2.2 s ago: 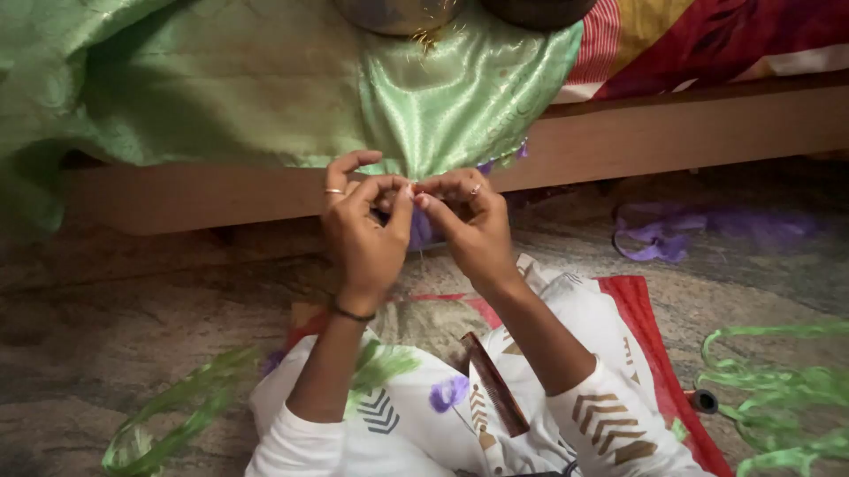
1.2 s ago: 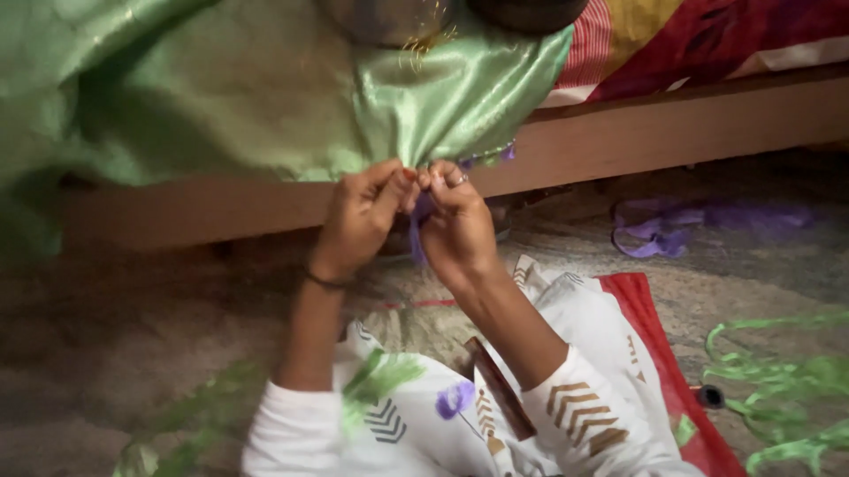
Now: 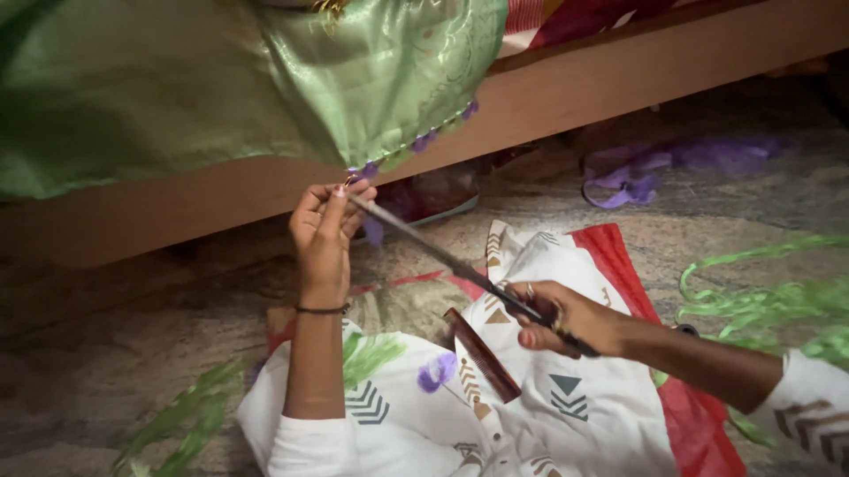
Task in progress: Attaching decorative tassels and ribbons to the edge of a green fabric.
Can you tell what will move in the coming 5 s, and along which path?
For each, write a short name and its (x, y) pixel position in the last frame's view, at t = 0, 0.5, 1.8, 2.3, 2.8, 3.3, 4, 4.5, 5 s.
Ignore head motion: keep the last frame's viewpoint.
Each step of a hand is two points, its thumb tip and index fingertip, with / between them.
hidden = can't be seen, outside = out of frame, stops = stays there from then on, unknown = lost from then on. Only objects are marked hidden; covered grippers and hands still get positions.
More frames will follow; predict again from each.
black-handled scissors: (478, 280) (468, 259) (487, 256) (502, 194) (462, 172) (431, 167) (509, 264) (474, 365) (474, 365)
long purple thread bundle: (373, 223) (365, 222) (363, 174) (375, 206) (356, 223) (357, 212) (352, 222) (370, 226) (464, 254)
green satin fabric: (239, 82) (232, 80) (230, 70) (243, 70) (225, 73) (222, 70) (246, 78) stops
left hand: (337, 190)/(344, 192) (340, 192)/(342, 195) (349, 161)/(347, 149) (369, 171)/(382, 175) (363, 191)/(378, 192) (363, 195)/(378, 204) (350, 201)/(367, 204) (363, 206)/(381, 206) (365, 215)/(359, 214)
right hand: (512, 340)/(517, 325) (506, 288)/(520, 303) (519, 291)/(536, 299) (542, 249)/(576, 240) (523, 232)/(531, 179) (507, 233)/(531, 192) (537, 312)/(549, 291) (423, 289)/(417, 231) (575, 335)/(577, 327)

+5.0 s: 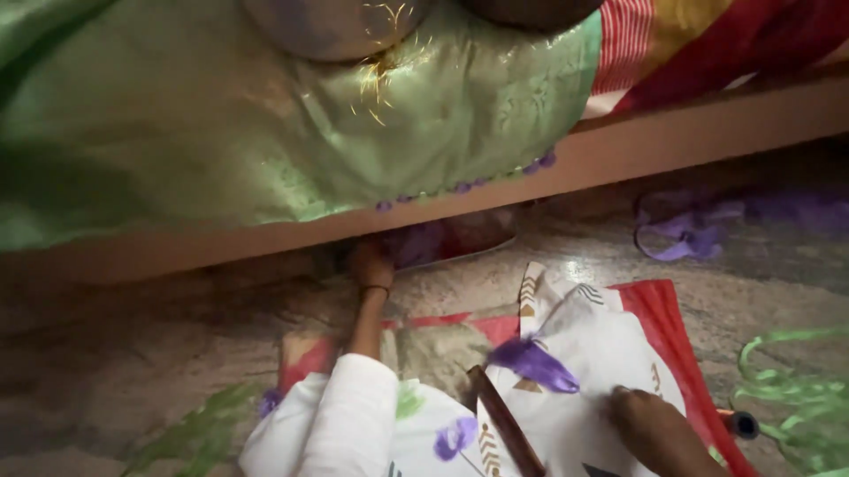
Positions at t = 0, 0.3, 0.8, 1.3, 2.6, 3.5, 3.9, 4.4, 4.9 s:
brown comb: (505, 421) (505, 421) (505, 421) (505, 421) (505, 421) (505, 421) (505, 421) (505, 421) (486, 354)
light green thread bundle: (409, 400) (409, 400) (409, 400) (409, 400) (409, 400) (402, 377) (546, 358) (415, 362) (338, 361)
green satin fabric: (285, 119) (285, 119) (230, 97) (212, 84) hidden hidden hidden hidden hidden
left hand: (388, 244)/(382, 242) (382, 228)/(373, 240) (358, 214)/(369, 214) (362, 229)/(365, 205) (370, 207)/(378, 206) (419, 395)/(425, 355) (532, 403)/(531, 370) (363, 358)/(378, 342) (276, 337)/(290, 318)
right hand: (610, 415)/(613, 405) (591, 371)/(597, 348) (437, 214)/(422, 200) (414, 244)/(411, 236) (478, 449)/(470, 442) (437, 383)/(425, 359) (566, 381)/(560, 380) (577, 345)/(578, 343) (497, 381)/(501, 343)

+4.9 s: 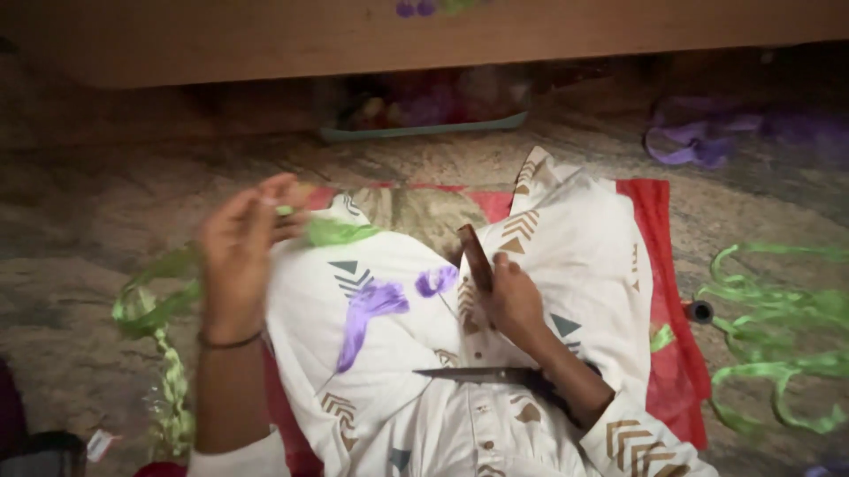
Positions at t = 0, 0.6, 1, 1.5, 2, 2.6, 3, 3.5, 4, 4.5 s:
brown comb: (478, 262) (705, 276) (679, 269) (714, 216) (678, 232) (721, 193) (605, 248) (573, 251) (610, 245) (633, 241)
light green thread bundle: (332, 231) (654, 122) (638, 238) (618, 243) (593, 251) (583, 242) (578, 241) (573, 245) (563, 251) (566, 250)
left hand: (272, 195)/(288, 182) (627, 73)/(660, 54) (572, 284)/(585, 288) (538, 270)/(552, 274) (522, 270)/(535, 265) (497, 264)/(501, 251) (500, 263)/(503, 249) (503, 262)/(506, 253) (496, 263)/(502, 253) (493, 268)/(500, 256)
right hand: (483, 289)/(494, 253) (685, 286)/(683, 278) (638, 279)/(640, 273) (623, 260)/(622, 257) (617, 262)/(611, 244) (633, 254)/(629, 234) (602, 260)/(599, 244) (582, 265)/(570, 232) (613, 268)/(614, 243) (626, 257)/(630, 239)

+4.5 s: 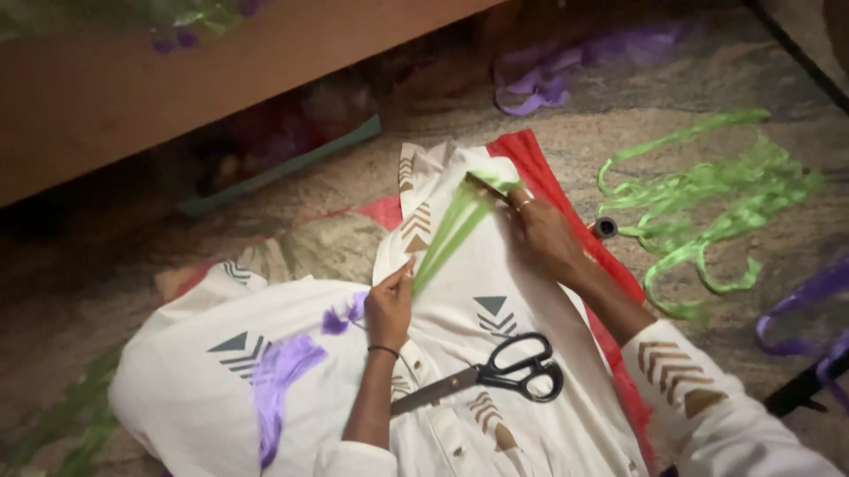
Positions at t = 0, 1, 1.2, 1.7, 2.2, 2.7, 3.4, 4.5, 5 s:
brown comb: (494, 193) (478, 189) (536, 157) (466, 233) (449, 227) (488, 186) (541, 150) (503, 185) (510, 174)
right hand: (513, 212)/(511, 195) (509, 222)/(501, 199) (527, 191)/(525, 189) (487, 238)/(472, 212) (483, 252)/(462, 225) (498, 214)/(502, 201) (549, 172)/(546, 169) (505, 185)/(508, 145) (529, 161)/(516, 137)

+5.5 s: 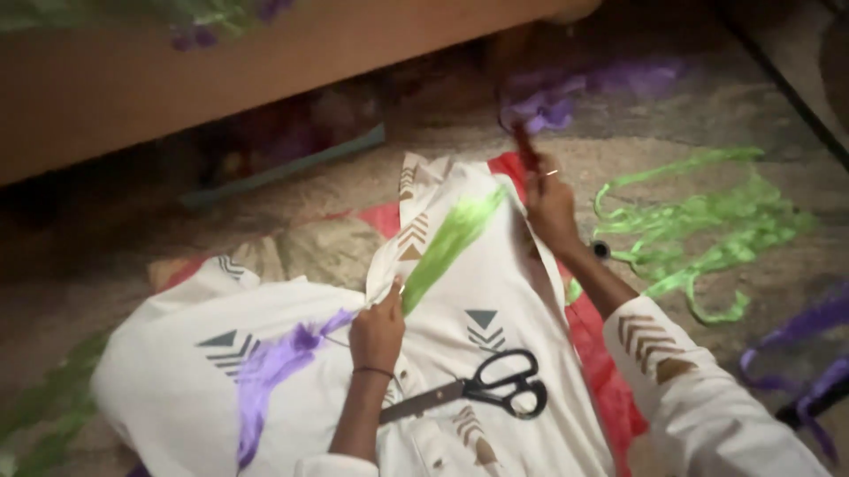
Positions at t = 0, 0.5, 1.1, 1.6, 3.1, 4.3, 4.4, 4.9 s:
brown comb: (527, 150) (524, 170) (517, 179) (484, 218) (447, 210) (461, 244) (484, 215) (476, 212)
right hand: (542, 179)/(545, 166) (526, 193)/(524, 179) (540, 189)/(533, 175) (487, 241)/(470, 228) (491, 220)/(471, 191) (482, 258)/(449, 237) (495, 230)/(501, 214) (507, 222)/(481, 205)

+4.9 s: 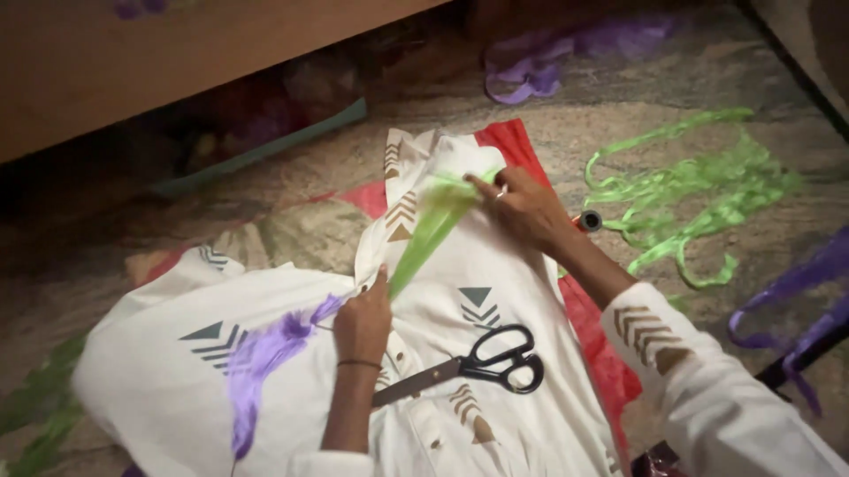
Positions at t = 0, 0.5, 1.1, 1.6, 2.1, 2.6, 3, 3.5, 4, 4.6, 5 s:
brown comb: (464, 189) (537, 116) (482, 179) (503, 127) (506, 148) (494, 161) (479, 174) (474, 183) (482, 176) (524, 146) (484, 180)
left hand: (387, 285)/(386, 266) (380, 287)/(382, 267) (381, 288)/(384, 267) (384, 291)/(384, 270) (381, 295)/(380, 274) (376, 291)/(376, 271) (378, 292)/(378, 272) (378, 292)/(378, 272) (378, 294)/(378, 273) (378, 296)/(377, 272) (369, 303)/(373, 273)
right hand: (497, 199)/(469, 181) (547, 148)/(542, 119) (504, 188)/(487, 152) (521, 155)/(515, 119) (515, 182)/(514, 175) (499, 199)/(488, 181) (490, 204)/(483, 186) (494, 208)/(483, 183) (496, 196)/(486, 174) (527, 189)/(527, 157) (515, 192)/(504, 166)

